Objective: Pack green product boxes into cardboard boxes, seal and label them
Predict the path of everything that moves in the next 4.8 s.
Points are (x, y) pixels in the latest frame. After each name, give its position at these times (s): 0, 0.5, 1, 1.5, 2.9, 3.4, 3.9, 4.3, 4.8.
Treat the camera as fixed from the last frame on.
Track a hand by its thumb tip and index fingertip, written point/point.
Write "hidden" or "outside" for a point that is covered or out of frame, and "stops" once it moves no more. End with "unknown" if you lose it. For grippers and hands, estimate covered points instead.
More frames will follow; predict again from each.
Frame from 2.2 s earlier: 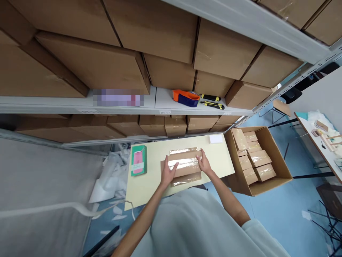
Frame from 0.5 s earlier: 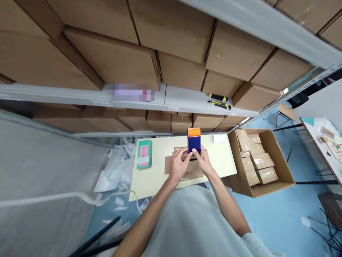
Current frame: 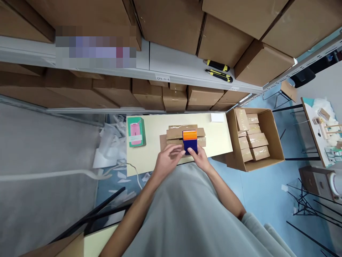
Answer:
orange and blue tape dispenser: (190, 141) (190, 154) (191, 157) (190, 162) (189, 137) stops
left hand: (184, 150)/(182, 147) (179, 148)/(180, 144) (182, 152)/(181, 153) (181, 155)/(180, 157) (162, 141)/(162, 143) (161, 142)/(161, 143) (167, 140)/(167, 141) (174, 143)/(168, 138) (186, 149)/(175, 128)
right hand: (189, 148)/(185, 145) (191, 163)/(191, 159) (193, 167)/(195, 164) (190, 171)/(195, 168) (187, 140)/(198, 141) (183, 141)/(195, 140) (182, 142)/(195, 140) (182, 144)/(194, 141) (181, 144)/(193, 143)

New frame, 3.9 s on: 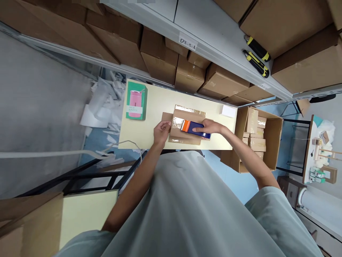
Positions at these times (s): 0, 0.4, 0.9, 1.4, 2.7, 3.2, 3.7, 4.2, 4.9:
small cardboard shipping box: (186, 125) (188, 125) (189, 126) (189, 126) (193, 125) (192, 124) (194, 125) (195, 128) (198, 134)
orange and blue tape dispenser: (195, 128) (195, 129) (197, 130) (218, 132) (229, 130) (229, 130) (219, 130) (227, 128) (220, 33)
left hand: (171, 123)/(170, 123) (179, 129)/(172, 120) (189, 138)/(183, 112) (190, 137)/(184, 114) (187, 136)/(183, 114) (187, 137)/(182, 114) (191, 138)/(184, 114) (194, 137)/(188, 113) (216, 60)/(224, 38)
right hand: (190, 132)/(203, 133) (189, 133)/(202, 134) (189, 135)/(201, 136) (215, 137)/(222, 139) (227, 135)/(231, 136) (227, 135)/(232, 135) (219, 134)/(221, 135) (225, 131)/(227, 131) (228, 48)/(228, 43)

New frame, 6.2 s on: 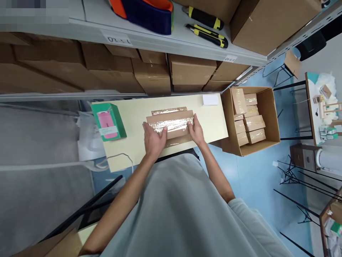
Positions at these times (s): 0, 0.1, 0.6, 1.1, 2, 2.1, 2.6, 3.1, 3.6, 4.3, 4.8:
small cardboard shipping box: (171, 126) (170, 125) (169, 126) (169, 127) (166, 127) (166, 129) (168, 127) (166, 127) (162, 127) (162, 131) (165, 131)
left hand: (166, 128)/(145, 121) (172, 126)/(145, 120) (169, 126)/(144, 117) (160, 119)/(140, 112) (149, 123)/(150, 121) (144, 125)/(146, 122) (152, 142)/(149, 140) (142, 122)/(143, 121) (140, 137)/(143, 137) (137, 142)/(134, 135) (135, 141)/(128, 133)
right hand: (188, 121)/(194, 113) (181, 120)/(194, 113) (184, 120)/(194, 112) (184, 116)/(197, 110) (186, 116)/(188, 114) (190, 118)/(192, 115) (192, 137)/(192, 133) (191, 120)/(189, 121) (198, 128)/(191, 128) (193, 129)/(193, 129) (199, 127)/(201, 126)

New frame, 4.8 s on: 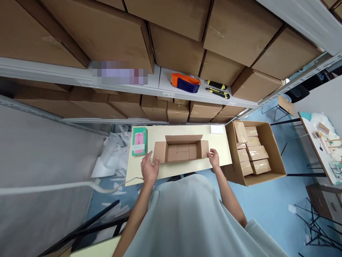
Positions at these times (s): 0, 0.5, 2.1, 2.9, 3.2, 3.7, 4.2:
small cardboard shipping box: (182, 150) (184, 154) outside outside outside outside outside
left hand: (158, 157)/(154, 151) (181, 163)/(165, 154) outside outside outside outside outside
right hand: (208, 150)/(209, 150) (199, 156)/(200, 149) outside outside outside outside outside

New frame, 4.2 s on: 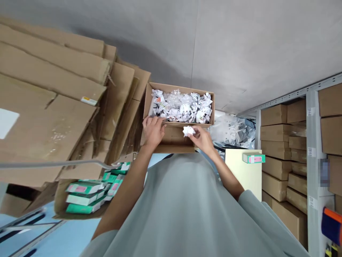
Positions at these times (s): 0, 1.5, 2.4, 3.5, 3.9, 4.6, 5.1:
small cardboard shipping box: (175, 139) (179, 137) (175, 140) (174, 138) (173, 139) (210, 167) (242, 195)
crumpled white paper ball: (189, 131) (167, 136) (167, 136) (167, 136) (165, 137) (207, 163) (247, 193)
crumpled white paper ball: hidden (207, 110) (178, 139) (177, 137) (177, 138) (210, 167) (242, 196)
crumpled white paper ball: hidden hidden hidden (189, 139) (188, 139) (219, 178) (252, 216)
left hand: (165, 125)/(166, 119) (165, 125)/(167, 119) (165, 126)/(167, 120) (151, 139)/(142, 128) (145, 141)/(139, 134) (197, 155)/(197, 146) (242, 180)/(240, 172)
right hand: (188, 134)/(189, 129) (205, 110)/(209, 102) (181, 143)/(180, 135) (205, 141)/(207, 140) (202, 143)/(203, 143) (230, 190)/(227, 192) (251, 225)/(248, 226)

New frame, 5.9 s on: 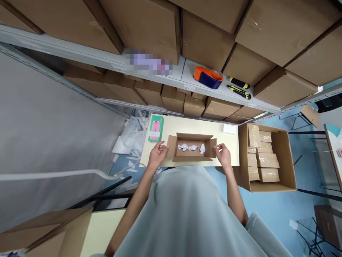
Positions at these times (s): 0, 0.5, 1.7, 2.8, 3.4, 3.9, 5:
small cardboard shipping box: (192, 148) (191, 149) (191, 149) (191, 149) (194, 149) (193, 147) (93, 252)
green product box with pink picture: (156, 128) (154, 128) (156, 123) (194, 148) (195, 145) (195, 145) (96, 250)
crumpled white paper ball: (203, 149) hidden (196, 151) hidden hidden hidden hidden
left hand: (167, 146)/(164, 142) (159, 139)/(146, 134) (153, 142)/(142, 130) (179, 153)/(186, 143) (174, 150)/(178, 138) (168, 148)/(163, 141) outside
right hand: (215, 146)/(217, 148) (173, 128)/(175, 126) (176, 124)/(174, 109) (206, 153)/(204, 145) (210, 151)/(209, 144) (215, 149)/(214, 150) (126, 210)/(133, 208)

